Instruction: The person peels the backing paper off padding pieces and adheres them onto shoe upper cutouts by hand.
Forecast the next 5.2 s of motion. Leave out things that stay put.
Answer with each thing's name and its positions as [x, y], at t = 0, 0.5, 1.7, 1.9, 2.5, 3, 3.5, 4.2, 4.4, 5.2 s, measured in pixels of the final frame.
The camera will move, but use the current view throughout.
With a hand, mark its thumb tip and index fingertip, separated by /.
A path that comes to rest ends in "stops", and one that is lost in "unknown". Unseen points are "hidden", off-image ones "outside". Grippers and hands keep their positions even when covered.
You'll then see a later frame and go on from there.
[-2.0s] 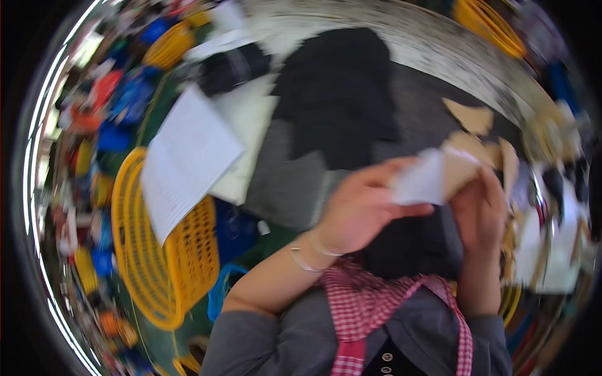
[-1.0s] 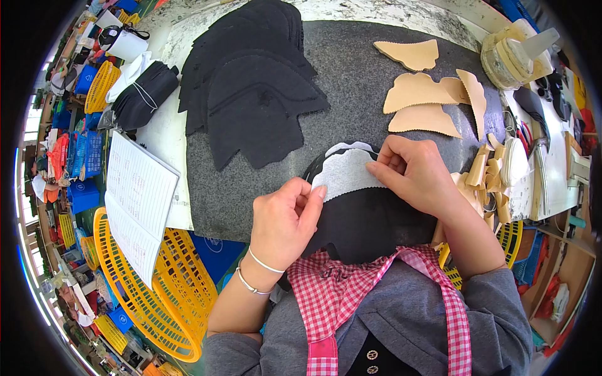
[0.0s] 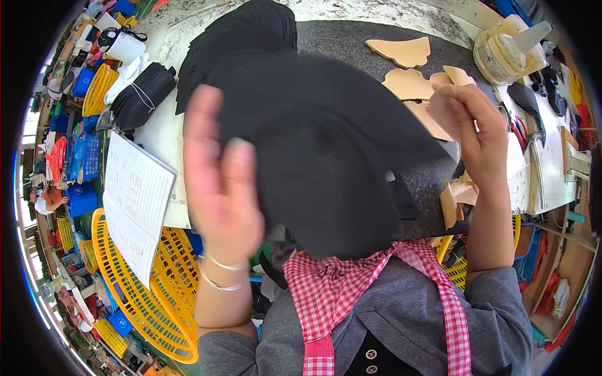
scalloped adhesive padding piece: [444, 111] [350, 142] [298, 144] [330, 168] [338, 166] [332, 170] [342, 165] [342, 165] [342, 165] hidden
scalloped adhesive padding piece: [428, 120] [428, 120] [428, 120] [428, 120] [428, 120] [428, 120] [428, 120] [428, 120] [428, 120] [416, 121]
black shoe upper cutout: [325, 155] [352, 210] [352, 210] [352, 210] [352, 210] [352, 210] [352, 210] [352, 210] [352, 210] hidden
black shoe upper cutout: hidden [249, 109] [249, 109] [249, 109] [249, 109] [249, 109] [249, 109] [249, 109] [249, 109] [353, 197]
left hand: [240, 141]/[211, 94] [339, 196]/[342, 187] [209, 192]/[241, 142] [344, 206]/[318, 178] [312, 202]/[296, 206] [312, 190]/[299, 201] [315, 183]/[286, 191] [309, 183]/[282, 196] [274, 149]/[252, 166] [308, 173]/[301, 129]
right hand: [449, 99]/[447, 92] [361, 193]/[350, 169] [449, 133]/[431, 126] [391, 202]/[382, 162] [362, 162]/[380, 183] [347, 169]/[369, 170] outside/[260, 210] unknown

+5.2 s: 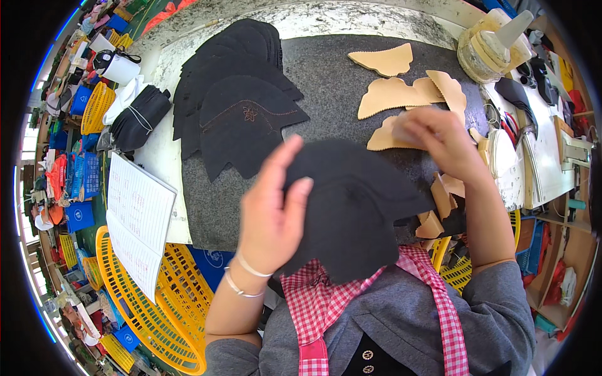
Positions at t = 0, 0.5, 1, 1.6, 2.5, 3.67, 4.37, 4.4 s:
scalloped adhesive padding piece: [406, 130] [358, 142] [344, 154] [319, 152] [339, 163] [322, 154] [334, 186] [334, 181]
black shoe upper cutout: [348, 205] [348, 222] stops
left hand: [304, 184]/[297, 143] [341, 197]/[346, 188] [339, 203]/[343, 189] [253, 183]/[278, 175] [329, 197]/[344, 182] [352, 209]/[252, 112] [311, 205]/[296, 216] [313, 204]/[295, 214]
right hand: [406, 130]/[402, 123] [362, 194]/[352, 174] [363, 193]/[361, 184] [434, 108]/[414, 105] [363, 196]/[354, 185] [359, 175]/[359, 166] [354, 175]/[371, 169] [353, 174]/[372, 167]

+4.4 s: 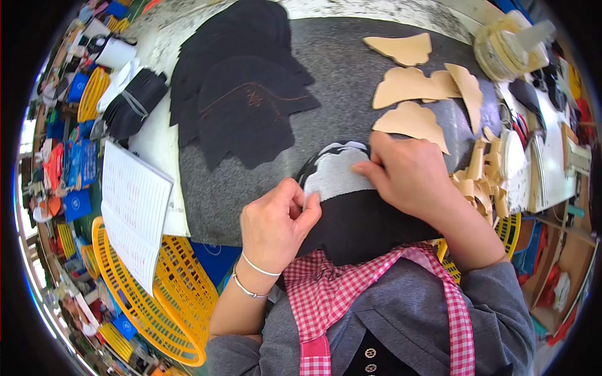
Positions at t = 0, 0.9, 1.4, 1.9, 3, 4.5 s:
scalloped adhesive padding piece: [412, 122] [404, 114] [378, 142] [346, 140] [329, 149] [341, 173]
scalloped adhesive padding piece: [404, 86] [404, 86] [404, 86] [404, 86] [404, 86] [391, 94]
black shoe upper cutout with orange stitching: [251, 107] [229, 106] [356, 217] stops
black shoe upper cutout: hidden [254, 112] [254, 112] [254, 112] [254, 112] [259, 100]
left hand: [316, 198]/[297, 209] [169, 102]/[152, 85] [351, 205]/[343, 184] [337, 194]/[344, 180] [328, 226]/[301, 187] [205, 84]/[190, 86]
right hand: [359, 167]/[379, 161] [394, 131]/[392, 118] [387, 173]/[371, 159] [362, 198]/[363, 184] [398, 205]/[390, 169] [390, 110]/[385, 103]

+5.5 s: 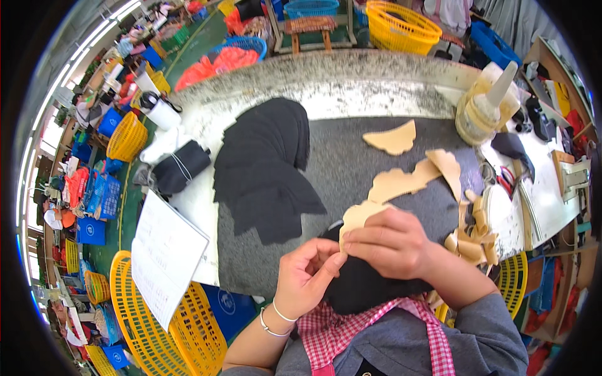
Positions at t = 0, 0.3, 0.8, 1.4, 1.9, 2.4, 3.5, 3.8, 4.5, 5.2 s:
scalloped adhesive padding piece: [362, 218] [353, 219] [350, 221] [356, 217] [347, 218] [331, 227] [342, 244] [349, 244] [347, 249] hidden
scalloped adhesive padding piece: [393, 184] [393, 184] [393, 184] [393, 184] [393, 184] [393, 184] [393, 184] [393, 184] [382, 195] [366, 224]
black shoe upper cutout: [273, 199] [273, 199] [273, 199] [273, 199] [273, 199] [273, 199] [273, 199] [273, 199] [278, 202] [357, 284]
left hand: [342, 259]/[340, 249] [344, 252]/[345, 244] [352, 254]/[345, 244] [344, 244]/[346, 242] [351, 255]/[346, 247] [281, 248]/[316, 221] [324, 260]/[315, 270] [314, 250]/[288, 252] [266, 200]/[239, 186] [354, 268]/[350, 251]
right hand: [362, 251]/[352, 245] [356, 251]/[353, 240] [359, 252]/[359, 243] [363, 249]/[362, 243] [363, 251]/[361, 245] [421, 182]/[403, 181] [364, 240]/[376, 238] [374, 230]/[392, 216] [379, 203]/[383, 198] [370, 244]/[364, 236]

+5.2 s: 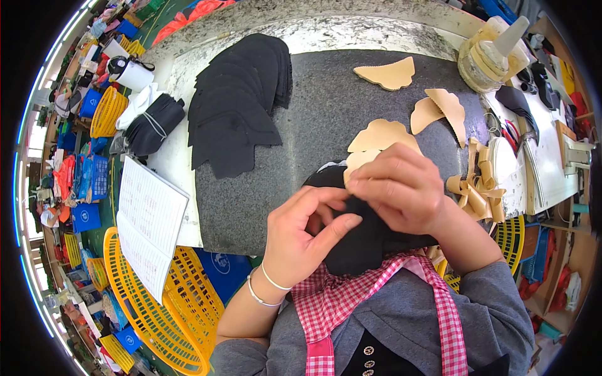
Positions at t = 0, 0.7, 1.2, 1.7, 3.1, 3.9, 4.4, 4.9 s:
scalloped adhesive padding piece: [362, 164] [339, 163] [348, 169] [353, 184] [353, 177] [335, 184] [333, 192] [339, 192]
left hand: [349, 218]/[343, 198] [350, 215]/[347, 197] [355, 218]/[343, 203] [291, 200]/[299, 195] [295, 199]/[318, 165] [302, 206]/[297, 216] [315, 210]/[292, 221] [237, 122]/[203, 112]
right hand: [366, 190]/[360, 179] [365, 201]/[361, 193] [366, 197]/[362, 192] [449, 135]/[436, 146] [473, 120]/[459, 124] [364, 184]/[380, 184] [351, 193]/[371, 186] [377, 154]/[383, 147]

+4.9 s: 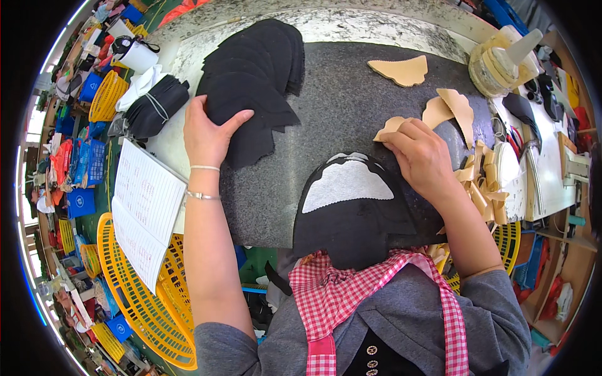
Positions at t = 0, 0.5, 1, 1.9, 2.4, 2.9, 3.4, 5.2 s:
scalloped adhesive padding piece: [397, 129] [436, 133] [368, 150] [370, 165] [349, 125] [354, 177] [341, 185] hidden
scalloped adhesive padding piece: hidden [415, 147] [360, 113] [360, 113] [360, 113] [360, 113] [360, 113] [370, 151]
black shoe upper cutout: [246, 118] [357, 204] [356, 226] [356, 226] [356, 226] [356, 226] [356, 226] hidden
tan backing paper: hidden hidden hidden [401, 142] [456, 207] hidden hidden hidden
left hand: [243, 108]/[209, 96] [324, 184]/[314, 142] [356, 193]/[362, 185] [358, 187]/[354, 189] [294, 146]/[310, 130] [323, 207]/[298, 157] [320, 199]/[311, 208] [352, 199]/[353, 189]
right hand: [386, 150]/[393, 143] [441, 125]/[439, 116] [374, 193]/[374, 179] [434, 126]/[412, 129] [460, 174]/[441, 160] [380, 185]/[398, 188] [357, 184]/[385, 185] [374, 199]/[362, 181]

